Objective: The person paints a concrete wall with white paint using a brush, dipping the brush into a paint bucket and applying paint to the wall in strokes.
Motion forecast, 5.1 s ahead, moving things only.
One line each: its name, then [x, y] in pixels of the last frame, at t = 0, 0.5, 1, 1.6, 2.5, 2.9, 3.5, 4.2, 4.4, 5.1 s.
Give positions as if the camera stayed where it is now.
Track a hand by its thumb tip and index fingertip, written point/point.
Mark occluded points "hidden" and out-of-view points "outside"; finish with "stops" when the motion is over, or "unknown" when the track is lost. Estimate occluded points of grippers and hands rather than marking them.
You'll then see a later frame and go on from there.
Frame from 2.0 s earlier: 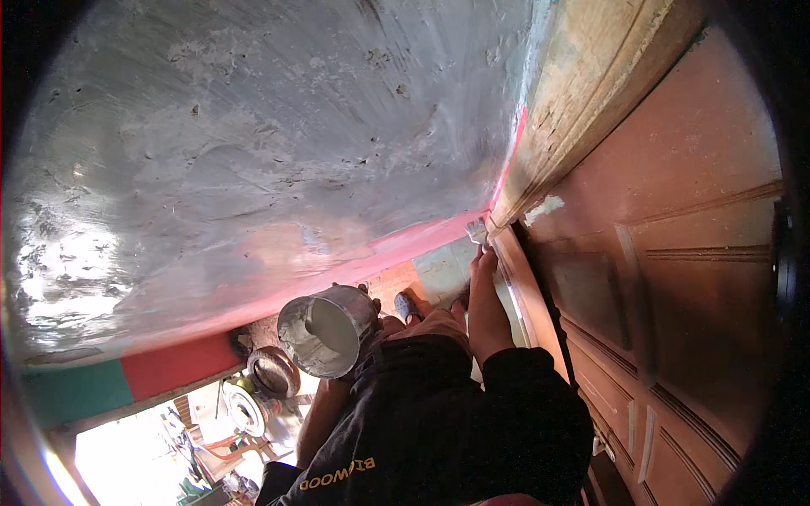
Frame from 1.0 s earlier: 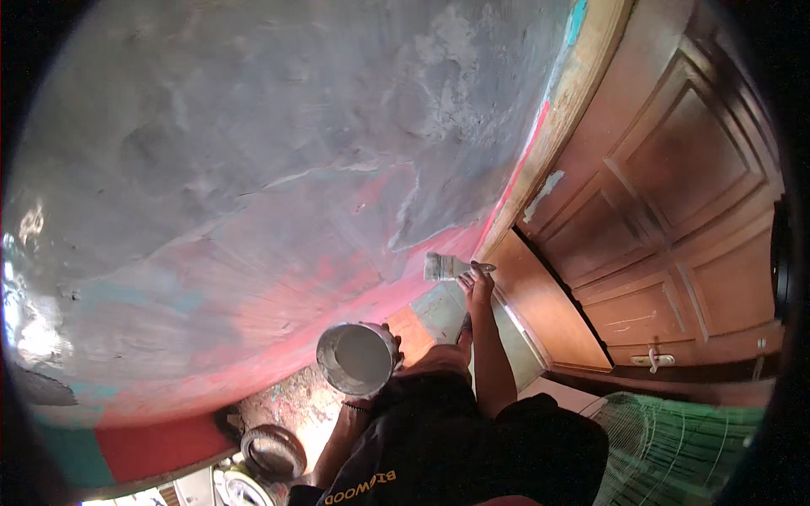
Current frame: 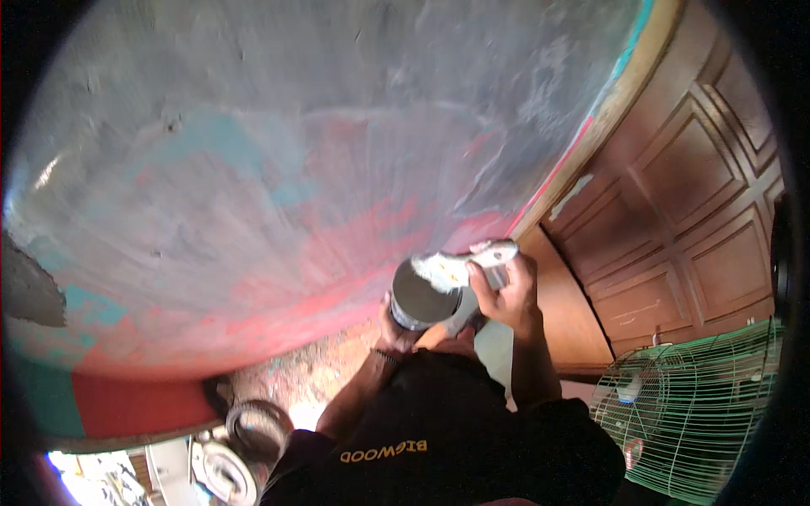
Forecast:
small paint bucket: [424, 295] [409, 309] [412, 317] [419, 339] [314, 397] [246, 409] [213, 398] [188, 383] [183, 385] [184, 393]
white-handled paint brush: [464, 263] [416, 287] [417, 303] [451, 303] [313, 376] [237, 390] [174, 310] [31, 299] [51, 295] [103, 279]
left hand: [384, 291]/[417, 274] [368, 306]/[403, 288] [373, 315]/[406, 300] [377, 352]/[407, 326] [286, 419]/[303, 389] [228, 433]/[241, 403] [199, 410]/[207, 384] [174, 395]/[188, 373] [167, 392]/[182, 371] [168, 399]/[183, 382]
right hand: [470, 265]/[480, 249] [415, 296]/[418, 284] [416, 310]/[420, 300] [459, 283]/[458, 278] [312, 361]/[312, 363] [238, 375]/[234, 382] [182, 304]/[181, 302] [39, 301]/[32, 315] [58, 295]/[50, 307] [112, 292]/[110, 293]

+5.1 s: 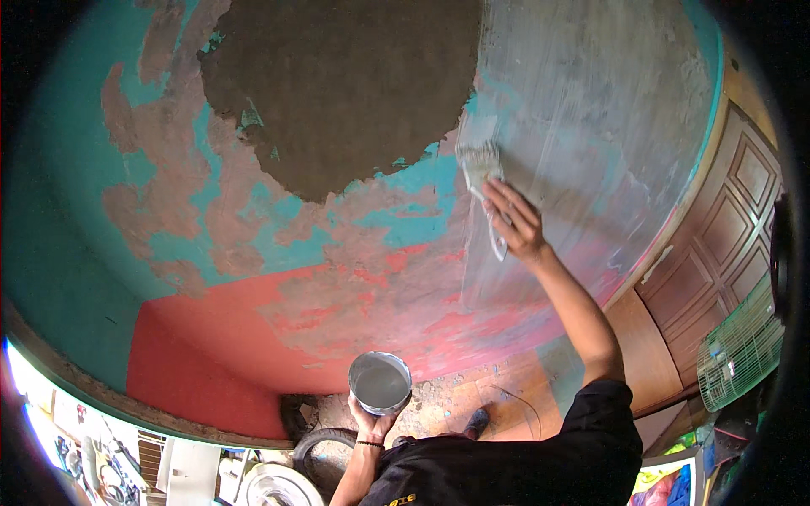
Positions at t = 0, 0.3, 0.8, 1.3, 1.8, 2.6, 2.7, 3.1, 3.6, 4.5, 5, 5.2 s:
small paint bucket: [380, 382] [385, 371] [399, 370] [391, 380] [394, 382] [388, 388] [388, 390] [389, 393] [393, 385] [381, 385] stops
white-handled paint brush: [487, 188] [470, 260] [479, 212] [447, 334] [458, 299] [464, 298] [459, 319] [450, 329] [488, 205] [452, 284] [492, 154] [457, 232]
left hand: [348, 388]/[377, 370] [354, 376]/[385, 358] [367, 375]/[396, 356] [363, 386]/[389, 366] [370, 387]/[394, 366] [366, 393]/[389, 372] [365, 396]/[387, 376] [369, 399]/[393, 378] [368, 393]/[392, 371] [352, 392]/[379, 372] [349, 392]/[374, 371] [348, 393]/[372, 371]
right hand: [490, 207]/[490, 206] [480, 266]/[479, 267] [483, 232]/[485, 233] [450, 347]/[444, 338] [465, 306]/[457, 299] [465, 309]/[463, 304] [458, 328]/[456, 324] [456, 337]/[449, 331] [498, 212]/[496, 213] [455, 290]/[444, 283] [498, 174]/[494, 169] [460, 246]/[459, 248]

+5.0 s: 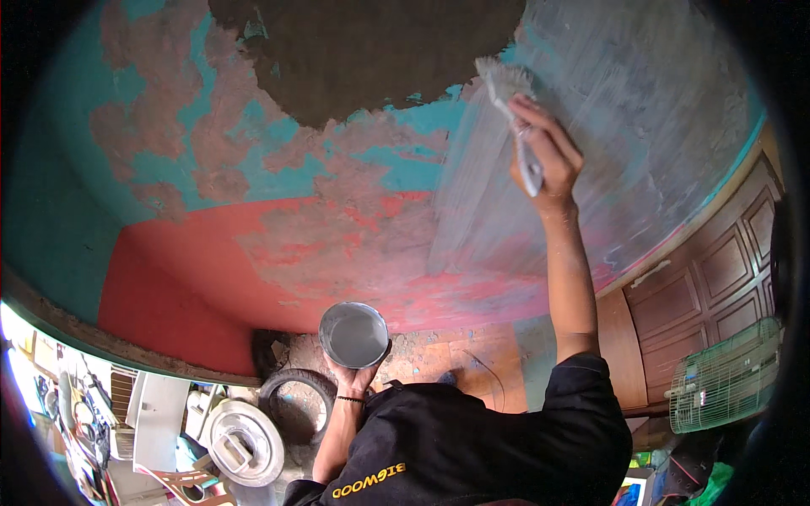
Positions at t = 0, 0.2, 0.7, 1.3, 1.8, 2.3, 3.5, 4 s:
small paint bucket: [353, 334] [351, 335] [354, 332] [355, 333] [360, 334] [353, 339] [341, 342] [337, 347]
white-handled paint brush: [516, 115] [463, 190] [465, 198] [499, 151] [459, 217] [465, 183] [488, 181] [416, 277]
left hand: [324, 339]/[352, 320] [323, 340]/[350, 320] [325, 337]/[356, 316] [326, 342]/[357, 319] [331, 340]/[362, 319] [328, 344]/[355, 323] [324, 348]/[350, 327] [320, 355]/[345, 330]
right hand: [519, 138]/[516, 131] [463, 205]/[462, 206] [467, 202]/[468, 197] [501, 168]/[496, 163] [466, 224]/[463, 216] [461, 201]/[463, 200] [489, 190]/[493, 195] [418, 290]/[417, 287]

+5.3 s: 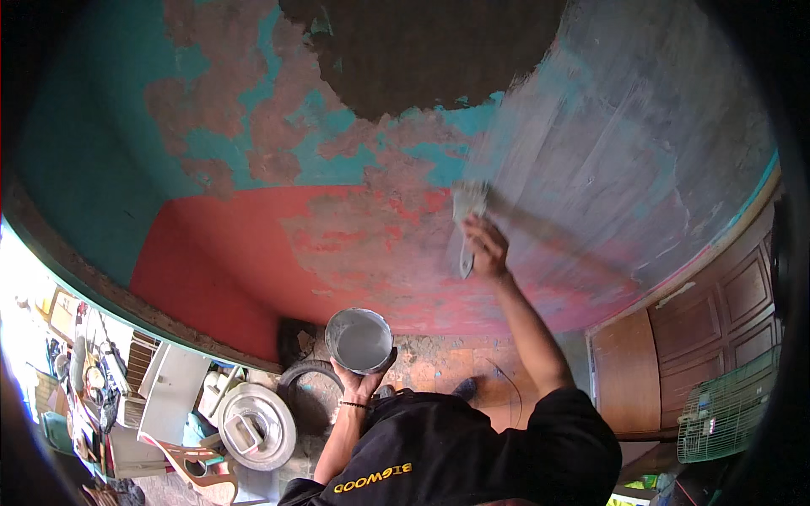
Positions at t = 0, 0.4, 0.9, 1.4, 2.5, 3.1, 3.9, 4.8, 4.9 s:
small paint bucket: [359, 340] [353, 338] [350, 335] [354, 324] [365, 325] [360, 326] [345, 333] stops
white-handled paint brush: [468, 223] [449, 279] [519, 137] [477, 204] [503, 144] [468, 208] [438, 290] [447, 237] [441, 269]
left hand: [333, 350]/[363, 329] [323, 345]/[359, 327] [320, 337]/[356, 322] [326, 332]/[360, 313] [338, 330]/[371, 312] [332, 333]/[369, 314] [318, 337]/[354, 320] stops
right hand: [471, 233]/[467, 229] [455, 286]/[446, 274] [531, 153]/[525, 148] [490, 210]/[484, 206] [509, 162]/[507, 158] [481, 217]/[471, 207] [442, 295]/[436, 288] [447, 253]/[446, 249] [442, 279]/[440, 273]

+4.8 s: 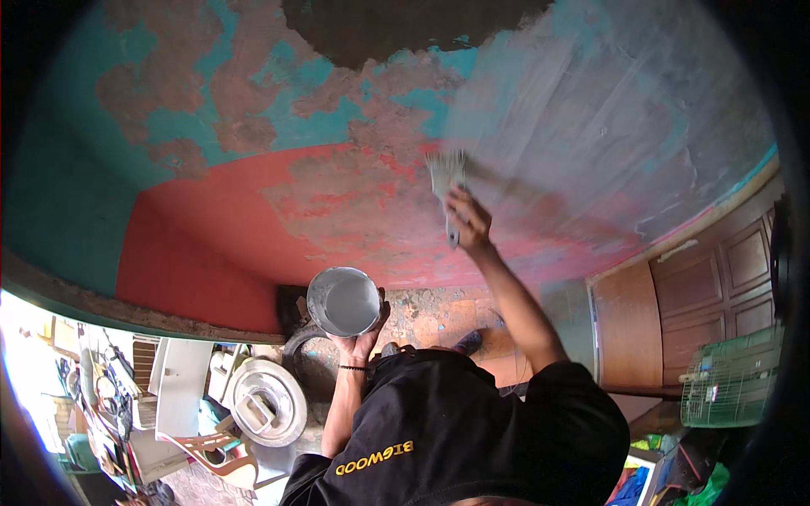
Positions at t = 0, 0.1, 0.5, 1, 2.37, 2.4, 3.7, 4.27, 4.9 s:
small paint bucket: [344, 301] [343, 303] [339, 307] [346, 297] [352, 310] [352, 310] [346, 313] [350, 315] [395, 311]
white-handled paint brush: [448, 192] [442, 226] [432, 252] [475, 171] [509, 177] [515, 167] [501, 112] [438, 247] [472, 277]
left hand: [323, 306]/[353, 284] [323, 308]/[352, 286] [320, 317]/[348, 292] [327, 304]/[358, 281] [337, 311]/[362, 294] [337, 310]/[362, 294] [320, 316]/[349, 294] [327, 319]/[354, 298] [358, 305]/[387, 293]
right hand: [449, 210]/[447, 206] [443, 236]/[441, 231] [436, 256]/[430, 248] [478, 182]/[477, 182] [510, 186]/[514, 191] [516, 176]/[521, 184] [507, 120]/[509, 123] [440, 250]/[435, 245] [470, 284]/[499, 261]

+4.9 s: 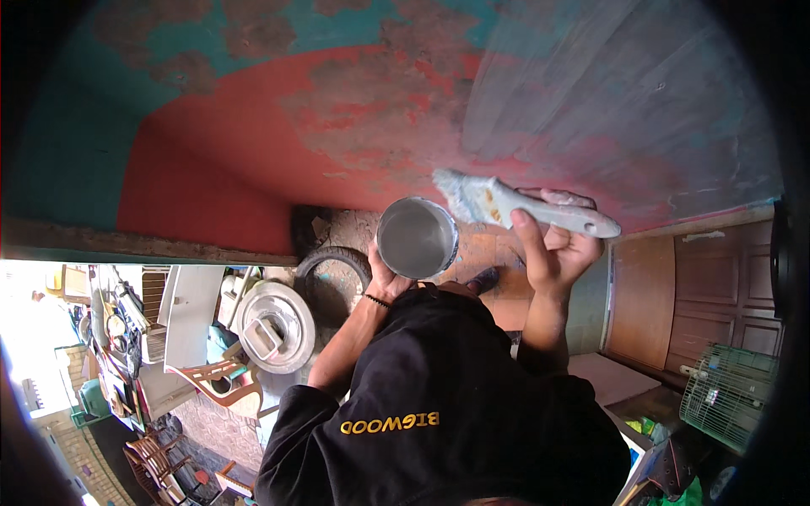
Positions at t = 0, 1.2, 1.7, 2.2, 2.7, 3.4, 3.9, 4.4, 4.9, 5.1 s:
small paint bucket: [416, 238] [438, 239] [444, 236] [434, 246] [437, 249] [406, 238] [379, 234] stops
white-handled paint brush: [516, 206] [456, 215] [483, 224] [488, 238] [490, 246] [550, 43] [478, 111] [517, 28] [462, 169] [472, 152]
left hand: [376, 229]/[410, 217] [395, 229]/[432, 217] [399, 228]/[433, 221] [393, 233]/[431, 227] [401, 231]/[441, 231] [372, 246]/[413, 225] [346, 243]/[388, 221] [344, 231]/[387, 217] stops
right hand: [513, 214]/[549, 192] [448, 217]/[458, 212] [495, 206]/[503, 201] [516, 221]/[516, 219] [514, 245]/[510, 241] [557, 56]/[564, 53] [477, 121]/[480, 118] [514, 54]/[515, 51] [464, 175]/[459, 165] [471, 159]/[463, 147]

